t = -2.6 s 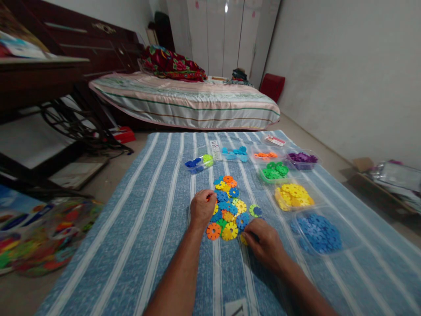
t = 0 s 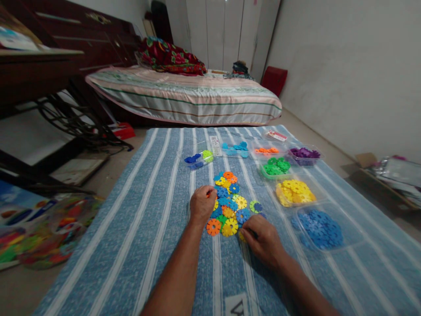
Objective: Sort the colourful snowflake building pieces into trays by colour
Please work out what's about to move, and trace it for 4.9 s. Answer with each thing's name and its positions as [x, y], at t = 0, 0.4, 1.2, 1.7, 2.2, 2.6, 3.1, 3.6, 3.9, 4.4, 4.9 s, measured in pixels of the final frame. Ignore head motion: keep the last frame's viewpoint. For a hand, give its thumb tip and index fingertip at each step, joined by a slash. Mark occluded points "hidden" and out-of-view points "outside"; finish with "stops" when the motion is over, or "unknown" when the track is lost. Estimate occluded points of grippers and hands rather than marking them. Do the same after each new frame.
right hand: [245, 230]/[244, 234] [245, 230]/[244, 235] [245, 230]/[244, 234] [244, 230]/[245, 235] [245, 229]/[244, 234] [244, 230]/[245, 235] [252, 223]/[252, 228] [260, 210]/[257, 213] [231, 233]/[231, 219] [229, 234]/[228, 225] [232, 234]/[232, 221]

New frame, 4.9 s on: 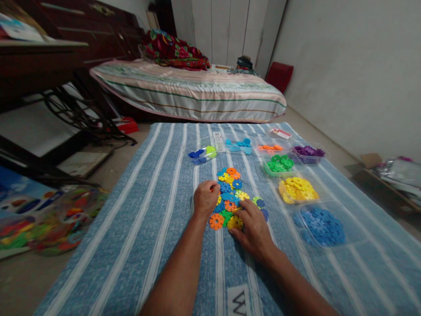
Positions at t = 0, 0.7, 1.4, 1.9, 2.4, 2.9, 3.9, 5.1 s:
yellow snowflake piece: [236, 223] [288, 187] hidden hidden hidden hidden hidden hidden
blue snowflake piece: [252, 226] [252, 226] [252, 226] [251, 227] [248, 232] [239, 138] hidden hidden
right hand: [234, 228]/[234, 215] [288, 185]/[291, 183] [253, 229]/[253, 219] [253, 228]/[252, 221] [250, 232]/[255, 233] [243, 135]/[246, 135] [236, 141]/[235, 143] [282, 155]/[284, 158]

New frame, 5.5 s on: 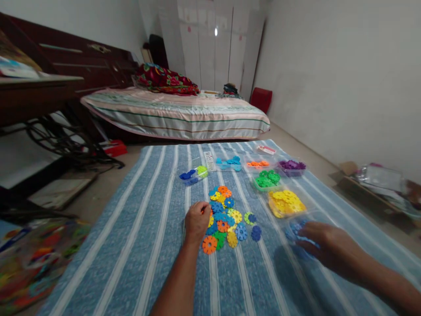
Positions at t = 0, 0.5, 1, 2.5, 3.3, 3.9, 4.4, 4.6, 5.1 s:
yellow snowflake piece: [232, 239] [232, 239] [232, 238] [234, 244] [234, 244] [232, 246] [233, 264] stops
right hand: [299, 241]/[302, 246] [252, 254]/[252, 261] [237, 246]/[233, 237] [239, 228]/[240, 234] [242, 223]/[241, 228] [235, 251]/[231, 245] [241, 250]/[239, 244] [237, 248]/[236, 240] [232, 212]/[233, 219]

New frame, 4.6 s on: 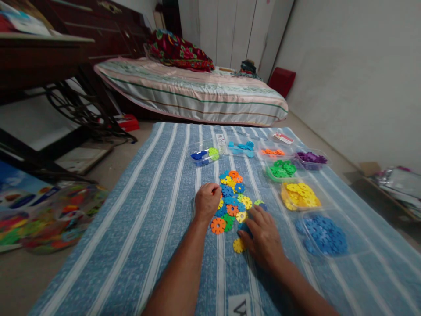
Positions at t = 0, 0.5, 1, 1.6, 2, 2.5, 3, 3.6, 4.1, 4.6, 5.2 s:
light blue snowflake piece: [254, 236] [254, 236] [254, 236] [257, 237] [310, 225] hidden hidden hidden hidden hidden hidden
dark blue snowflake piece: hidden hidden hidden hidden [266, 221] [266, 221] [264, 222] [254, 215] [227, 180] [205, 151] hidden
left hand: [218, 189]/[220, 192] [217, 189]/[219, 192] [217, 189]/[219, 192] [218, 188]/[220, 190] [218, 188]/[220, 191] [218, 188]/[219, 191] [217, 188]/[220, 191] [233, 195]/[235, 196] [240, 216]/[239, 219] [205, 154]/[203, 161] [201, 149]/[200, 152]
right hand: [244, 231]/[243, 224] [243, 197]/[243, 203] [254, 204]/[252, 207] [254, 241]/[252, 230] [307, 223]/[309, 223] [265, 228]/[265, 225] [261, 224]/[263, 219] [251, 217]/[253, 219] [239, 214]/[240, 215] [257, 199]/[256, 196] [269, 188]/[260, 190]

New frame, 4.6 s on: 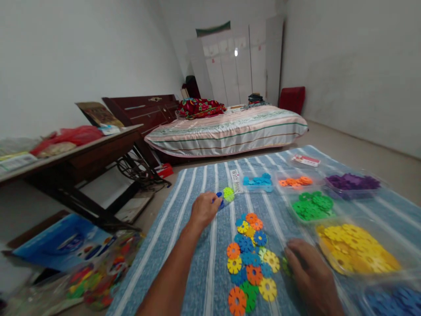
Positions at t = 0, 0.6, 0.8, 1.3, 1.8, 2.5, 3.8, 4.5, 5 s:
lime green snowflake piece: [286, 264] [286, 264] [286, 264] [297, 264] hidden hidden [229, 193] stops
small dark blue piece: [298, 266] [298, 266] [298, 266] [299, 264] hidden hidden [225, 185] hidden hidden
left hand: [220, 200]/[218, 208] [217, 192]/[216, 196] [245, 210]/[243, 215] [296, 268]/[294, 264] [293, 271]/[291, 263] [294, 271]/[293, 258] [222, 191]/[225, 186] [209, 188]/[210, 190] [247, 248]/[246, 254]
right hand: [288, 254]/[287, 248] [301, 239]/[292, 239] [308, 237]/[294, 237] [307, 237]/[293, 237] [301, 240]/[291, 243] [297, 241]/[291, 250] [289, 247]/[286, 251] [289, 246]/[287, 252] [293, 244]/[289, 250]

